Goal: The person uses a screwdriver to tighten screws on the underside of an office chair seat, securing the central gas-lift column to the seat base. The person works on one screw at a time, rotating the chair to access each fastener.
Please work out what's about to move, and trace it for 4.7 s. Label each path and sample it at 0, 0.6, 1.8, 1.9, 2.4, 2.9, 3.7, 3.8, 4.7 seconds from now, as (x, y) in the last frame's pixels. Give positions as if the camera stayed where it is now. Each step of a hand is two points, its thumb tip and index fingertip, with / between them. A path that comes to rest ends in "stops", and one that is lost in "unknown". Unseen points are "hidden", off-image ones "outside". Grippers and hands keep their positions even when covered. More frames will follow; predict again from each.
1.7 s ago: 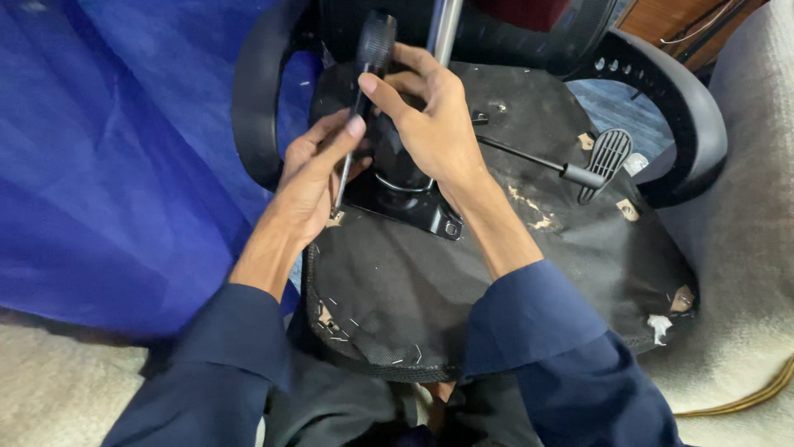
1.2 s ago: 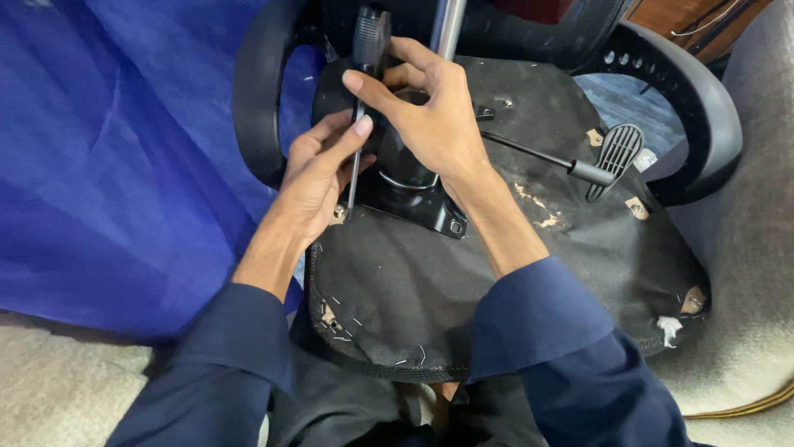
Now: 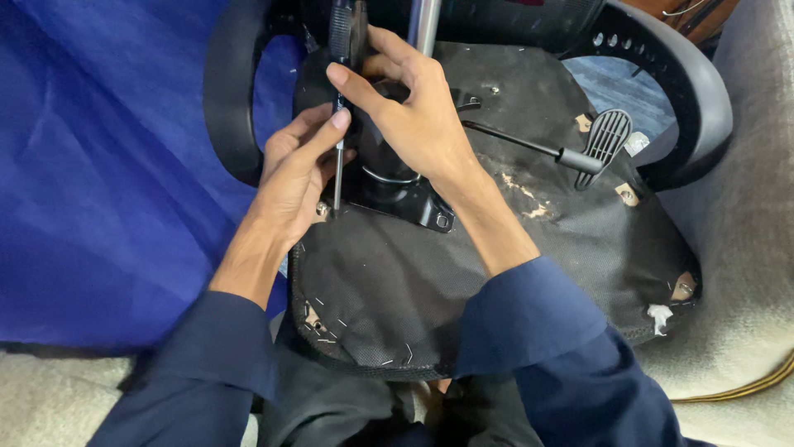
left hand: (339, 117)/(348, 108) (333, 111)/(351, 104) (316, 94)/(349, 127) (317, 94)/(351, 127) (314, 92)/(350, 128) (314, 100)/(340, 117) (304, 94)/(340, 109) (304, 95)/(341, 109) (309, 98)/(337, 111)
right hand: (332, 77)/(343, 28) (348, 79)/(348, 42) (351, 58)/(358, 19) (351, 60)/(358, 20) (355, 64)/(359, 11) (337, 70)/(350, 31) (324, 68)/(338, 11) (325, 69)/(350, 11) (328, 78)/(339, 23)

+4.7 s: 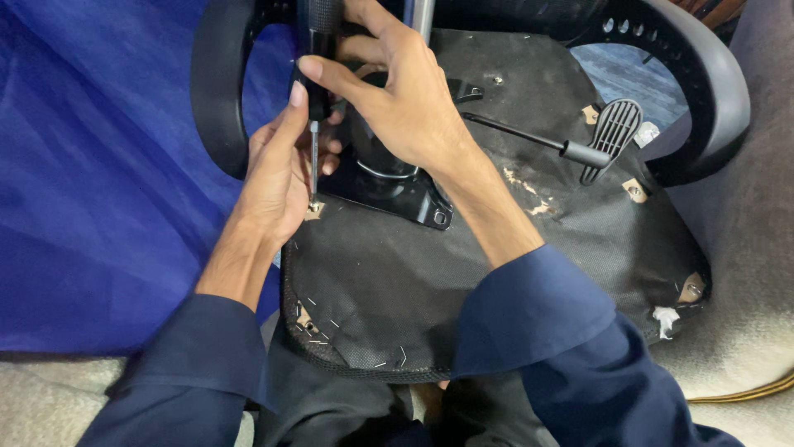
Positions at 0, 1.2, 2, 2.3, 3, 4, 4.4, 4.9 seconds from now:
right hand: (312, 68)/(324, 8) (308, 51)/(328, 3) (317, 61)/(319, 3) (300, 61)/(304, 23) (308, 55)/(314, 4) (314, 52)/(318, 8) (318, 66)/(331, 16) (317, 68)/(329, 15)

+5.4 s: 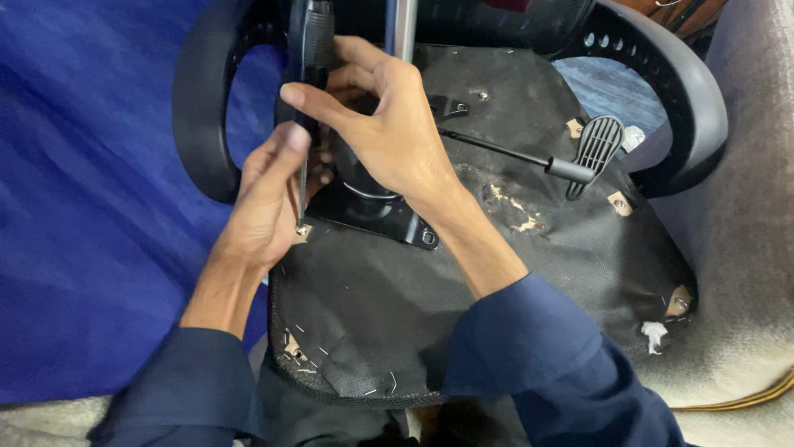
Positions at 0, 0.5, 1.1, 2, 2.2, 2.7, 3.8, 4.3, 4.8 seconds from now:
black-handled screwdriver: (309, 114) (308, 115) (300, 116) (300, 108) (300, 114) (296, 119) (298, 123) stops
left hand: (301, 127)/(320, 129) (300, 128)/(316, 128) (272, 120)/(312, 144) (298, 137)/(314, 128) (270, 118)/(314, 137) (260, 125)/(312, 138) (252, 120)/(307, 144) (261, 112)/(318, 137) (293, 128)/(318, 139)
right hand: (292, 96)/(305, 51) (294, 97)/(313, 54) (290, 84)/(291, 45) (300, 114)/(301, 79) (299, 91)/(306, 35) (292, 104)/(304, 46) (298, 107)/(302, 55) (294, 108)/(301, 67) (294, 114)/(300, 57)

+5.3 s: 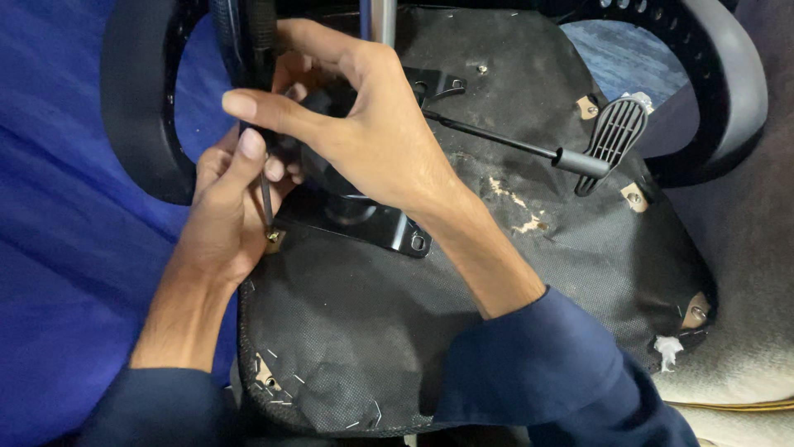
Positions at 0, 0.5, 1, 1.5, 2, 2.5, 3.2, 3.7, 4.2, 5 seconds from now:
left hand: (259, 124)/(292, 114) (270, 135)/(289, 118) (262, 125)/(284, 115) (247, 117)/(283, 126) (232, 111)/(283, 139) (229, 110)/(285, 134) (230, 112)/(278, 139) (229, 116)/(273, 136) (227, 114)/(285, 138) (262, 134)/(291, 138)
right hand: (244, 114)/(253, 43) (249, 110)/(274, 75) (254, 102)/(271, 61) (246, 91)/(253, 42) (248, 90)/(261, 18) (255, 90)/(263, 23) (259, 92)/(274, 13) (250, 85)/(267, 11) (262, 100)/outside (252, 117)/(258, 65)

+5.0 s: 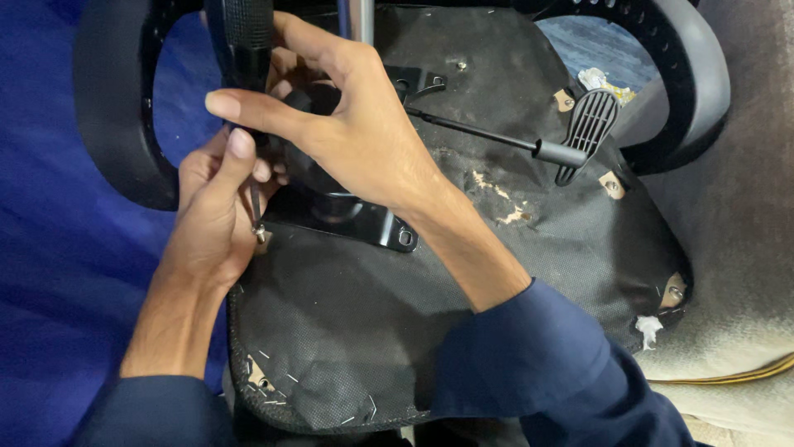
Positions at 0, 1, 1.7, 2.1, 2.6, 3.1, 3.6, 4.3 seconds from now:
black-handled screwdriver: (249, 109) (248, 110) (243, 109) (246, 106) (253, 107) (252, 96) (234, 98) (242, 93)
left hand: (241, 132)/(271, 136) (245, 132)/(269, 133) (201, 110)/(267, 118) (243, 130)/(269, 124) (255, 136)/(283, 121) (232, 122)/(268, 145) (251, 128)/(277, 120) (211, 114)/(258, 134)
right hand: (229, 114)/(233, 62) (230, 106)/(250, 63) (242, 99)/outside (237, 113)/(240, 48) (232, 110)/(254, 94) (233, 111)/(251, 97) (233, 108)/(247, 91) (236, 80)/outside

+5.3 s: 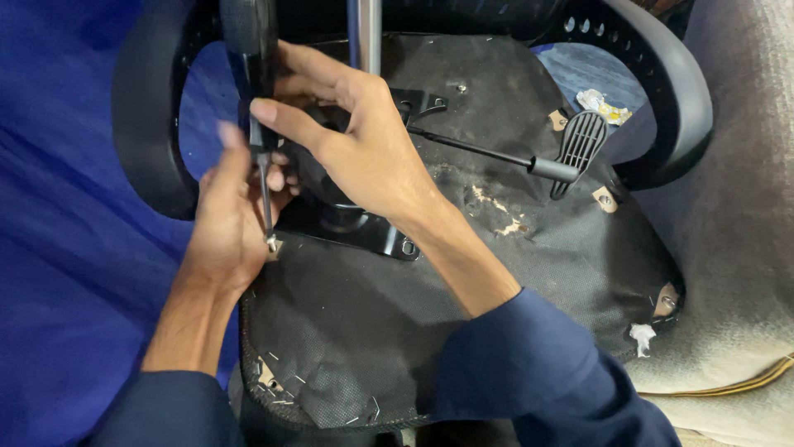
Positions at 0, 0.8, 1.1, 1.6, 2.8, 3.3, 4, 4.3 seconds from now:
left hand: (225, 132)/(277, 158) (253, 148)/(282, 163) (234, 129)/(281, 163) (230, 127)/(270, 161) (266, 152)/(283, 157) (258, 151)/(279, 158) (219, 134)/(266, 144) (254, 144)/(277, 150)
right hand: (255, 109)/(267, 33) (247, 137)/(245, 79) (244, 104)/(251, 45) (242, 102)/(249, 49) (260, 142)/(281, 131) (256, 140)/(258, 117) (252, 114)/(260, 42) (259, 135)/(261, 87)

